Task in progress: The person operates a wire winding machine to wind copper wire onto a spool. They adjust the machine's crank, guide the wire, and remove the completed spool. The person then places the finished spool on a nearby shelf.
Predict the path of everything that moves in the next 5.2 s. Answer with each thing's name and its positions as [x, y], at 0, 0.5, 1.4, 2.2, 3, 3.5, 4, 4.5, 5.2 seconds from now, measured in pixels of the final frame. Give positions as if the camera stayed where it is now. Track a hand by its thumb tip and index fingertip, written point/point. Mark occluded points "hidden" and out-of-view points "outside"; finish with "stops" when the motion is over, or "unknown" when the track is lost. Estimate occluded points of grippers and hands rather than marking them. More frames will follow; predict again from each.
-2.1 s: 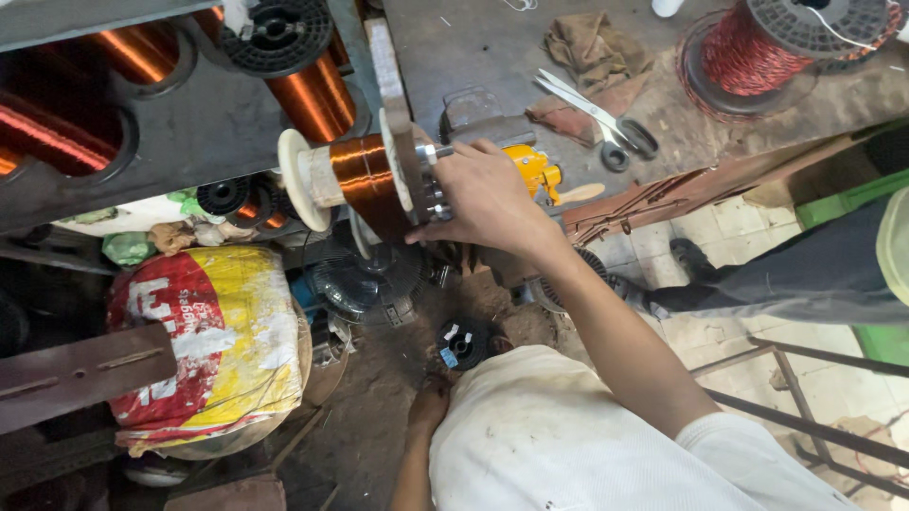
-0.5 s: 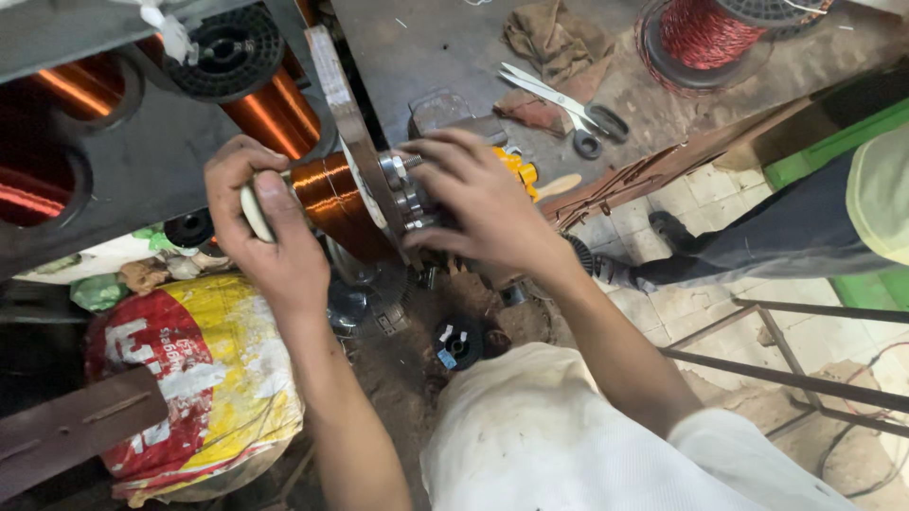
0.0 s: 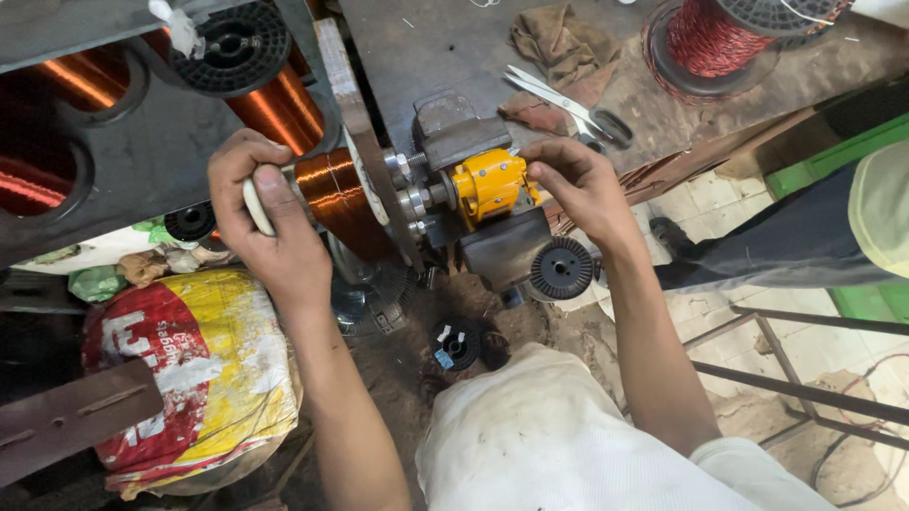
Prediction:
white winding spool with copper wire on a metal arm: [324, 185] [324, 189] [331, 201] [312, 200] [297, 280] stops
left hand: [271, 166]/[282, 164] [267, 165]/[277, 162] [265, 180]/[269, 171] [267, 181]/[264, 170] [335, 293]/[277, 251] [383, 336]/[366, 299] [408, 349]/[401, 326] [414, 354]/[407, 332] [424, 356]/[415, 335]
right hand: [531, 173]/[526, 155] [525, 172]/[525, 157] [536, 187]/[530, 169] [538, 174]/[528, 160] [543, 174]/[533, 163] [544, 174]/[538, 159] [549, 172]/[543, 159] stops

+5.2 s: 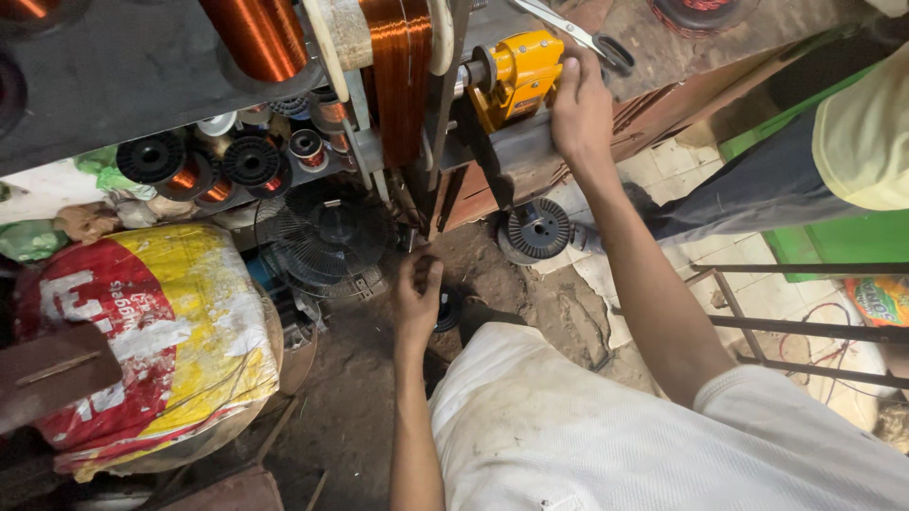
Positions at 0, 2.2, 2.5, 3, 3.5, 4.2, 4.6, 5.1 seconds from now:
left hand: [439, 265]/[427, 247] [405, 223]/[410, 212] [400, 260]/[404, 251] [399, 282]/[411, 281] [396, 294]/[371, 278] [361, 156]/[304, 134] [371, 171]/[365, 160] [392, 227]/[392, 216]
right hand: [574, 61]/[567, 54] [533, 44]/[534, 21] [547, 64]/[551, 34] [543, 71]/[544, 61] [549, 64]/[548, 47] [531, 60]/[535, 48] stops

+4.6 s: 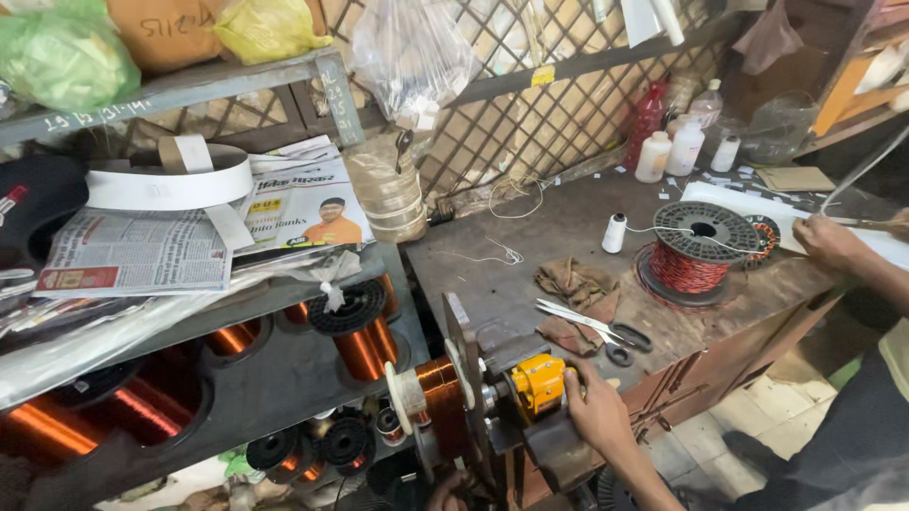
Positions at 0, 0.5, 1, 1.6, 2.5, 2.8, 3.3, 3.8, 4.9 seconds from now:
left hand: [457, 469]/[452, 458] outside/[476, 508] outside outside outside outside [390, 395]/[396, 366] [388, 396]/[396, 366] [388, 379]/[395, 353]
right hand: [568, 374]/[569, 360] [571, 372]/[572, 359] [573, 371]/[573, 358] [583, 358]/[581, 358] [573, 375]/[575, 361] [570, 381]/[571, 367] [573, 376]/[573, 363] [575, 374]/[576, 362] [572, 363]/[573, 351]

